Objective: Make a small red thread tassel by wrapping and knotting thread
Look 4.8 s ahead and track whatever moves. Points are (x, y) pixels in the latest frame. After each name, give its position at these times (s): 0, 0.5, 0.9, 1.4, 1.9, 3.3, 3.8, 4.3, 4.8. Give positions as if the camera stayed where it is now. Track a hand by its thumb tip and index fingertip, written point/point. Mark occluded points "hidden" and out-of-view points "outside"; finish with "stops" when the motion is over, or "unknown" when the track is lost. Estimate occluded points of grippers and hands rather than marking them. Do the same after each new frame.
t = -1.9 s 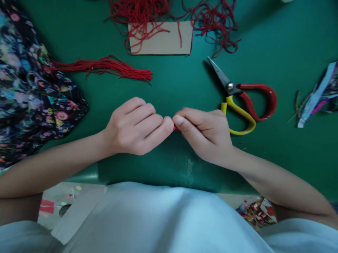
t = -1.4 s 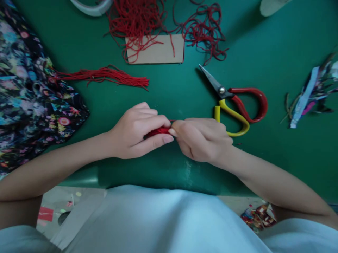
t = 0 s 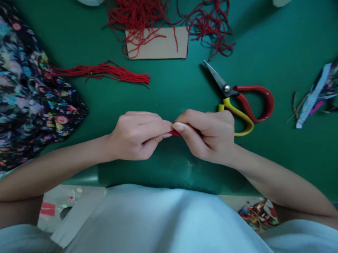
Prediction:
small red thread bundle: (174, 133) (176, 134) (176, 131) (169, 129) (169, 129) (174, 136) (174, 136) (169, 130) (169, 129)
left hand: (169, 130)/(171, 135) (166, 131)/(165, 132) (167, 130)/(167, 126) (175, 136)/(173, 129) (172, 131)/(166, 137) (169, 133)/(160, 136) (166, 130)/(160, 135) (172, 133)/(165, 132) (173, 130)/(164, 138)
right hand: (173, 122)/(175, 134) (173, 123)/(175, 137) (173, 121)/(175, 136) (176, 129)/(178, 136) (169, 133)/(178, 137) (170, 124)/(173, 138) (169, 124)/(175, 140) (174, 122)/(175, 134) (167, 130)/(178, 133)

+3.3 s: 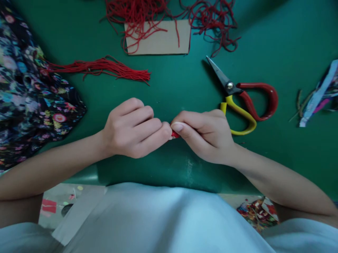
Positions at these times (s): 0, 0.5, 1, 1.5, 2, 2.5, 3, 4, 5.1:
small red thread bundle: (175, 134) (175, 135) (169, 129) (169, 128) (174, 134) (173, 135) (174, 131) (166, 127) (171, 126)
left hand: (169, 131)/(160, 134) (166, 128)/(160, 134) (173, 132)/(165, 131) (173, 129)/(165, 136) (172, 133)/(167, 136) (167, 135)/(164, 133) (170, 133)/(165, 131) (171, 126)/(157, 138) (171, 126)/(162, 133)
right hand: (171, 122)/(173, 137) (169, 122)/(176, 139) (175, 121)/(176, 132) (167, 129)/(179, 132) (171, 122)/(175, 136) (169, 122)/(175, 139) (171, 118)/(175, 135) (174, 124)/(176, 131) (181, 124)/(175, 133)

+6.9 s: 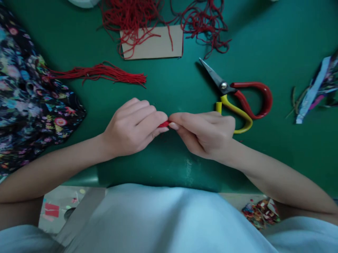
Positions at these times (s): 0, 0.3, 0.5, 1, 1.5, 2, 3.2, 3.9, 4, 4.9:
small red thread bundle: (165, 124) (164, 123) (164, 122) (165, 128) (168, 134) (173, 143) (164, 122) (184, 106) (184, 105) (186, 120)
left hand: (168, 128)/(162, 125) (165, 124)/(163, 129) (165, 123)/(163, 129) (166, 124)/(161, 131) (165, 132)/(160, 132) (163, 132)/(163, 134) (170, 125)/(166, 125) (195, 105)/(183, 116) (194, 105)/(184, 116) (184, 119)/(179, 124)
right hand: (173, 124)/(169, 126) (174, 126)/(165, 126) (173, 126)/(163, 125) (171, 126)/(171, 134) (166, 128)/(167, 139) (168, 134)/(176, 149) (175, 122)/(171, 126) (197, 106)/(189, 115) (195, 106)/(189, 114) (188, 113)/(186, 128)

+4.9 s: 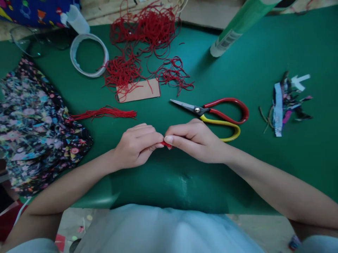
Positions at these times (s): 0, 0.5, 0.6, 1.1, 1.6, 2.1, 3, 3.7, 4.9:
small red thread bundle: (166, 144) (168, 155) (169, 158) (166, 147) (162, 147) (162, 145) (167, 152) (162, 147) (159, 145)
left hand: (164, 144)/(163, 146) (161, 148)/(159, 152) (161, 150)/(158, 155) (160, 144)/(161, 145) (166, 149)/(161, 154) (166, 145)/(161, 149) (166, 151)/(159, 150) (171, 157)/(166, 150) (167, 148)/(168, 147)
right hand: (163, 141)/(169, 150) (164, 151)/(170, 158) (163, 153)/(172, 161) (164, 143)/(167, 151) (164, 151)/(170, 151) (164, 146)/(170, 151) (162, 144)/(170, 156) (164, 141)/(168, 150) (165, 139)/(171, 147)

